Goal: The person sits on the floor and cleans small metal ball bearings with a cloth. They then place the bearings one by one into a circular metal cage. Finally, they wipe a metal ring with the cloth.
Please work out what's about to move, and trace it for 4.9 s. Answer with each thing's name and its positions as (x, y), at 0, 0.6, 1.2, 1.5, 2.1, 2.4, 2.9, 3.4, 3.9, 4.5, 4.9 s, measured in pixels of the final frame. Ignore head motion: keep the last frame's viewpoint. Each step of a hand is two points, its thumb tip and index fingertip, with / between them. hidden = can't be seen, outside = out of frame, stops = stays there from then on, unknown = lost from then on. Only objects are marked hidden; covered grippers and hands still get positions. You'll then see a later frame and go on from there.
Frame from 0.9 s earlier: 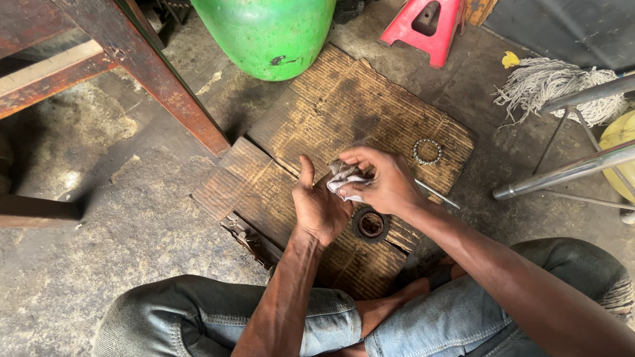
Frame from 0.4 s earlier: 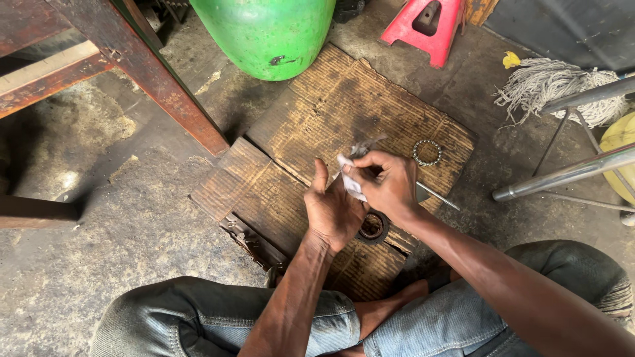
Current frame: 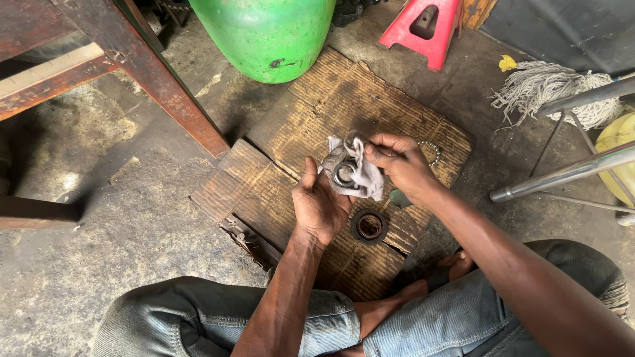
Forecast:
stained white cloth: (361, 173) (344, 166) (361, 171) (363, 168) (310, 174) (317, 206) (325, 211) stops
small steel ring: (344, 174) (342, 179) (340, 183) (334, 176) (343, 166) (354, 162) (343, 162) (328, 161) (343, 169) (300, 181) (315, 179)
green-handled screwdriver: (422, 188) (422, 188) (422, 188) (422, 188) (422, 188) (422, 188) (416, 183) (412, 179) (404, 115) (387, 133) (361, 218)
left hand: (304, 158)/(349, 154) (316, 163)/(356, 161) (332, 177)/(344, 177) (324, 168)/(333, 172) (321, 165)/(330, 165) (290, 189)/(280, 200) (332, 161)/(342, 155) (315, 165)/(327, 148) (334, 174)/(343, 155) (306, 169)/(310, 159) (301, 176)/(303, 171)
right hand: (366, 154)/(361, 155) (354, 167)/(354, 158) (374, 141)/(372, 144) (384, 146)/(388, 143) (342, 185)/(339, 151) (352, 183)/(351, 147) (360, 179)/(355, 146) (415, 180)/(418, 180) (385, 136)/(384, 122) (353, 160)/(362, 149) (343, 217)/(343, 216)

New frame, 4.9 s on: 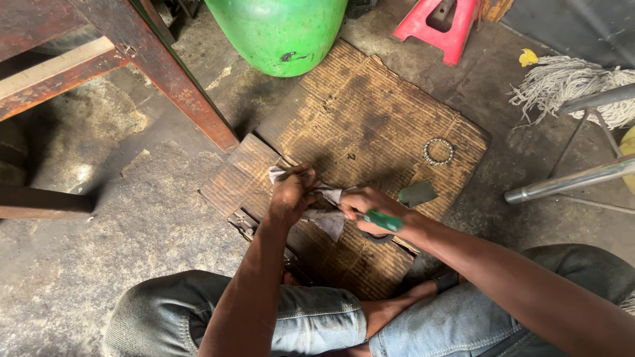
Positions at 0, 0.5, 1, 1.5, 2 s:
small steel ring: (326, 175) (351, 172) stops
green-handled screwdriver: (371, 216) (437, 116) (434, 122) (426, 123) (425, 120)
left hand: (311, 172)/(313, 166) (342, 183)/(350, 157) (350, 179)/(357, 155) (351, 182)/(355, 158) (356, 175)/(359, 153)
right hand: (353, 214)/(353, 213) (392, 143)/(394, 139) (373, 145)/(383, 142) (367, 149)/(378, 141) (362, 155)/(375, 146)

